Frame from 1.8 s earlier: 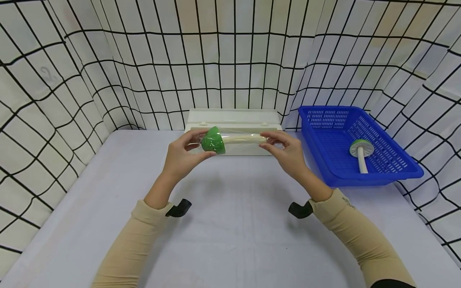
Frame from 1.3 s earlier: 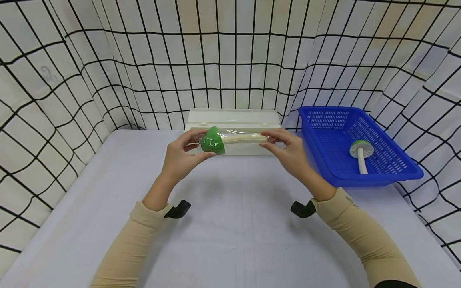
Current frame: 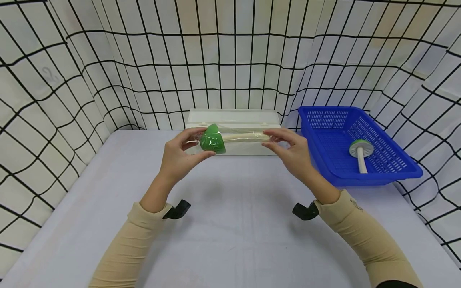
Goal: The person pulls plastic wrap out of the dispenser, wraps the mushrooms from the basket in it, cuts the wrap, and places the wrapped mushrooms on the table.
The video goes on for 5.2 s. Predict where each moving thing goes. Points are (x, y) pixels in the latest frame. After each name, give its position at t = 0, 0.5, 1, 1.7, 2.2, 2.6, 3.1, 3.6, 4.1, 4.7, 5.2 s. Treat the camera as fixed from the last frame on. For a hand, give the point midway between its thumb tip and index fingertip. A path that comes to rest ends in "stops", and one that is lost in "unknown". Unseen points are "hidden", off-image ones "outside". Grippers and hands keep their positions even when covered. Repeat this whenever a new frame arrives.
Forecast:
right hand: (255, 138) (257, 141) (259, 144) (260, 144) (262, 143) (262, 141) (264, 137) (265, 138) (265, 139) (267, 142) (268, 142)

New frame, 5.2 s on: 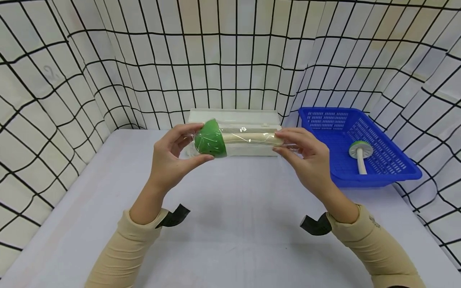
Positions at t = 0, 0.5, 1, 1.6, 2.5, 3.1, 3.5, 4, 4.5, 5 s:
green-capped toy mushroom: (230, 138) (231, 138) (234, 145) (233, 155) (235, 170) (233, 179) (232, 182) (230, 179) stops
sheet of clear plastic wrap: (239, 137) (239, 136) (242, 142) (241, 150) (240, 162) (239, 168) (239, 167) (236, 162) stops
left hand: (198, 144) (198, 144) (200, 149) (202, 155) (211, 161) (212, 168) (212, 171) (209, 168) (210, 166) (212, 170)
right hand: (268, 143) (269, 141) (273, 148) (268, 159) (262, 169) (256, 177) (253, 177) (250, 180) (251, 174) (251, 172)

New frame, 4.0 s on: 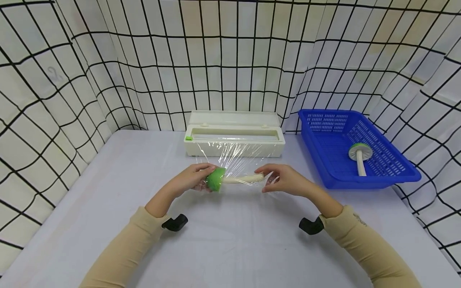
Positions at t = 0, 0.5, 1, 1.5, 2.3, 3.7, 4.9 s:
green-capped toy mushroom: (230, 179) (230, 177) (231, 176) (230, 176) (227, 170) (228, 163) (228, 164)
left hand: (209, 169) (210, 166) (212, 170) (210, 175) (207, 169) (207, 159) (207, 157)
right hand: (250, 181) (251, 175) (251, 173) (249, 171) (245, 165) (243, 164) (241, 162)

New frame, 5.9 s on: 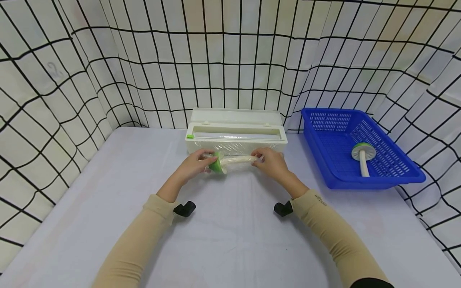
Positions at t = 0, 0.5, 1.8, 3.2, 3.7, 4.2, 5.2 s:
sheet of clear plastic wrap: (234, 156) (234, 154) (218, 156) stops
left hand: (208, 156) (205, 156) (199, 155) (186, 134) stops
right hand: (243, 159) (243, 157) (251, 155) (206, 139) (189, 137) (185, 137) (192, 137)

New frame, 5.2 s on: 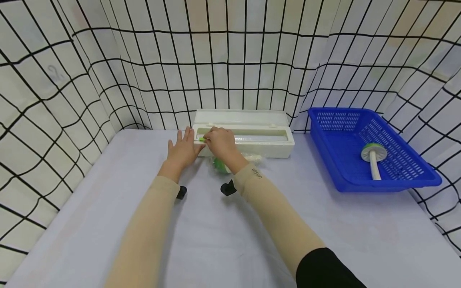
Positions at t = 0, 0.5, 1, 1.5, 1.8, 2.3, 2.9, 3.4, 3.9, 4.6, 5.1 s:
green slide cutter: (202, 140) (204, 140) (205, 140) (204, 140) (205, 140) (208, 141) (210, 140) (211, 141) (214, 141) (230, 140) (248, 141)
right hand: (196, 139) (197, 140) (197, 140) (195, 140) (196, 139) (198, 140) (200, 140) (202, 141) (203, 141) (217, 140) (237, 140)

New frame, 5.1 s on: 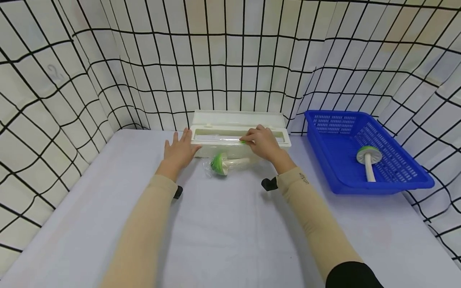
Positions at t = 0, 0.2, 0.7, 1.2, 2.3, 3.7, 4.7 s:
green slide cutter: (245, 142) (256, 142) (263, 142) (267, 142) (286, 143) hidden (286, 142)
right hand: (234, 141) (244, 141) (254, 142) (258, 141) (275, 140) (270, 146) (273, 158)

